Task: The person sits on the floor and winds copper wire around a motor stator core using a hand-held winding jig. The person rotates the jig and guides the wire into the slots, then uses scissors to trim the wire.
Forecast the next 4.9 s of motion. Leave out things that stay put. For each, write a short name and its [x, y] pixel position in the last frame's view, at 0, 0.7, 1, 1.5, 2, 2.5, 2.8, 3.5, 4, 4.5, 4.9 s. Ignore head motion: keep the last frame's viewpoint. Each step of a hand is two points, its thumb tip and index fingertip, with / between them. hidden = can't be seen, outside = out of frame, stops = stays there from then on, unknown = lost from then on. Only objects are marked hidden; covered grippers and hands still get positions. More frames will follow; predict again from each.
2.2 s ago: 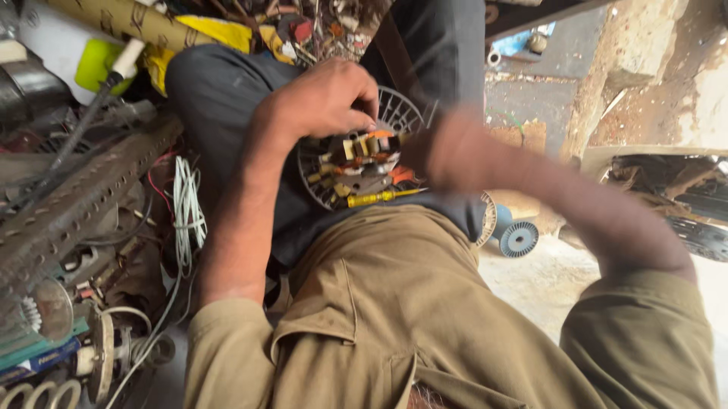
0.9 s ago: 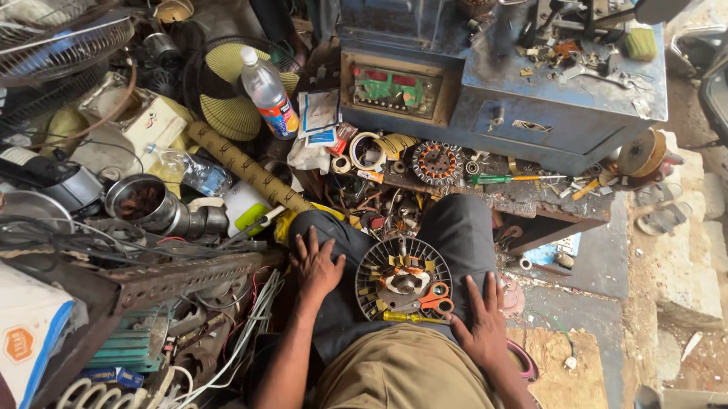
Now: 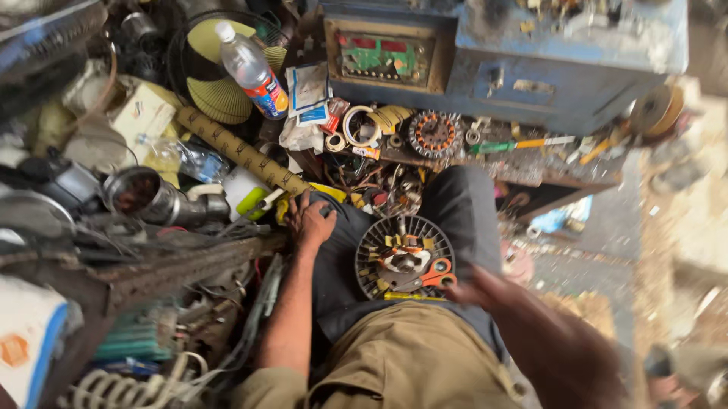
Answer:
motor stator core with shaft: [405, 256] [405, 256] [405, 256] [405, 256] [410, 252] [401, 242] stops
left hand: [340, 208]/[331, 199] [338, 205]/[331, 199] [337, 207]/[329, 201] [337, 209]/[329, 203] [397, 271]/[398, 261] [421, 242]/[409, 239] [400, 249]/[399, 247] [404, 269]/[402, 265] [419, 245]/[411, 238] [430, 239]/[420, 232] [398, 275]/[393, 272]
right hand: [497, 301]/[463, 269] [474, 360]/[435, 335] [473, 370]/[436, 349] [454, 327]/[430, 319] [416, 244]/[400, 242] [426, 242]/[430, 237] [440, 332]/[441, 320] [441, 309]/[423, 298] [479, 311]/[477, 308] [453, 258]/[452, 255] [419, 243]/[418, 237]

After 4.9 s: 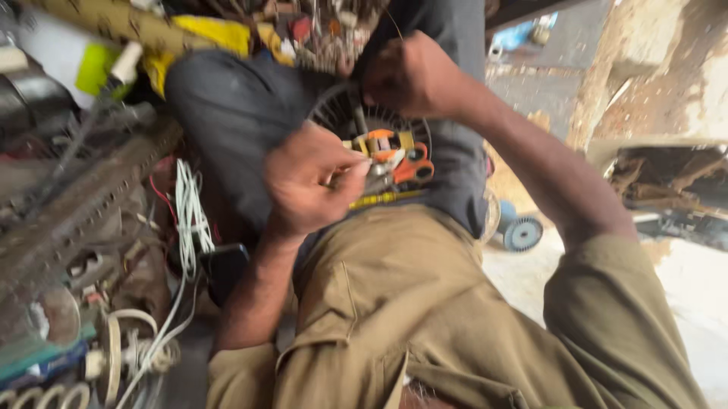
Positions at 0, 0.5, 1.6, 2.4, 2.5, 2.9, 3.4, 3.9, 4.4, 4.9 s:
thin copper wire: [397, 30] [402, 37] hidden hidden hidden [406, 45] hidden hidden hidden hidden
left hand: [362, 169]/[354, 166] [358, 182]/[366, 170] [377, 150]/[377, 142] [367, 165]/[354, 170] [386, 118]/[375, 114] [379, 191]/[369, 183] [375, 139]/[371, 134] [390, 105]/[384, 95] [409, 108]/[394, 94] [382, 123]/[368, 117]
right hand: [380, 110]/[377, 100] [397, 146]/[395, 136] [426, 198]/[403, 185] [392, 99]/[381, 86] [411, 83]/[406, 71] [400, 145]/[406, 135] [424, 189]/[416, 180] [453, 164]/[451, 158] [426, 111]/[422, 105] [405, 81]/[401, 70]

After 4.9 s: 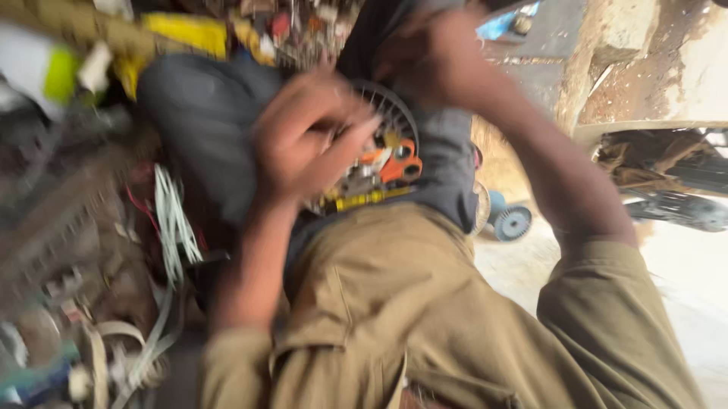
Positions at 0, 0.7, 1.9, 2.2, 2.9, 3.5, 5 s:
motor stator core with shaft: [371, 150] [371, 150] [371, 150] [371, 150] [371, 150] [371, 150] [338, 137]
thin copper wire: hidden hidden hidden [367, 69] [370, 23] [363, 22] hidden
left hand: [359, 130]/[344, 123] [380, 113]/[362, 98] [377, 115]/[358, 98] [364, 190]/[367, 183] [333, 169]/[327, 175] [336, 179]/[330, 172] [346, 141]/[320, 92]
right hand: [381, 84]/[376, 74] [414, 116]/[412, 109] [410, 115]/[411, 113] [408, 180]/[395, 167] [358, 105]/[355, 98] [360, 108]/[361, 99] [364, 140]/[337, 92]

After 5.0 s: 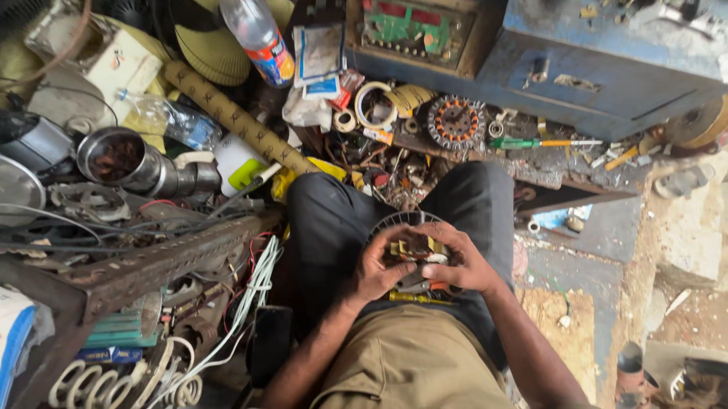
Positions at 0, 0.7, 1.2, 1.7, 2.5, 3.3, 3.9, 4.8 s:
motor stator core with shaft: [415, 250] [421, 249] [416, 250] [421, 248] [424, 265] [432, 266] [418, 272] [423, 260]
thin copper wire: hidden hidden hidden hidden [434, 216] [445, 217] [455, 214] hidden
left hand: [414, 265]/[406, 228] [394, 264]/[405, 250] [400, 254]/[398, 247] [407, 255]/[412, 249] [423, 283]/[421, 235] [424, 280]/[426, 268] [442, 256]/[430, 250] [432, 220]/[421, 221]
right hand: [429, 269]/[417, 231] [416, 269]/[410, 238] [409, 266]/[408, 237] [411, 267]/[414, 237] [429, 287]/[431, 262] [446, 275]/[438, 262] [463, 290]/[461, 283] [490, 229]/[496, 210]

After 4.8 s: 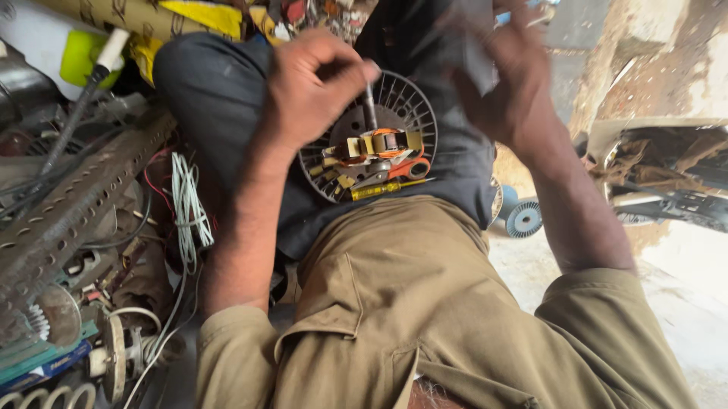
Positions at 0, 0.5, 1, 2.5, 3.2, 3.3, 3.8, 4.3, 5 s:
left hand: [373, 67]/[358, 71] [382, 114]/[370, 110] [389, 199]/[393, 183] [359, 124]/[348, 119] [396, 112]/[378, 107] [412, 102]/[404, 86] [385, 113]/[372, 104] [365, 153]/[358, 151] [356, 160]/[343, 138]
right hand: [456, 58]/[463, 26] [409, 95]/[410, 90] [408, 191]/[408, 183] [400, 86]/[400, 76] [419, 88]/[423, 77] [429, 129]/[436, 121] [411, 82]/[411, 73] [390, 94]/[388, 87] [390, 77]/[398, 68]

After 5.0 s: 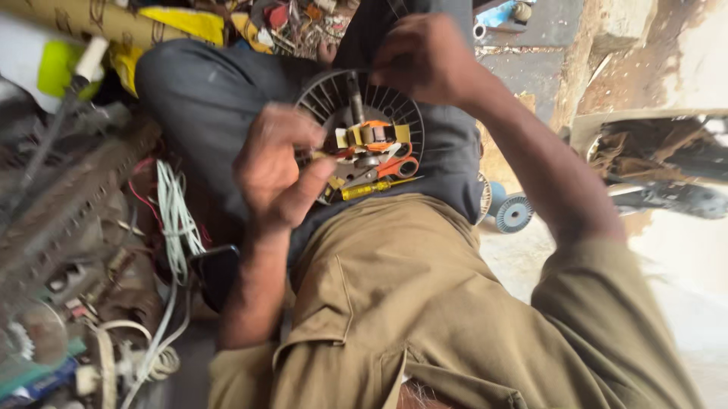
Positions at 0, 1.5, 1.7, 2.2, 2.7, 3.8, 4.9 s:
motor stator core with shaft: [364, 140] [348, 152] [346, 146] [332, 147] [348, 178] [356, 193] [348, 168]
left hand: [344, 160]/[330, 139] [320, 144]/[317, 130] [328, 132]/[333, 121] [333, 168]/[287, 104] [350, 217]/[344, 187] [368, 272]/[339, 192] [357, 235]/[350, 184]
right hand: [374, 78]/[382, 68] [355, 115]/[333, 115] [361, 108]/[337, 112] [378, 138]/[356, 113] [381, 214]/[381, 184] [392, 230]/[387, 217] [387, 205]/[377, 183]

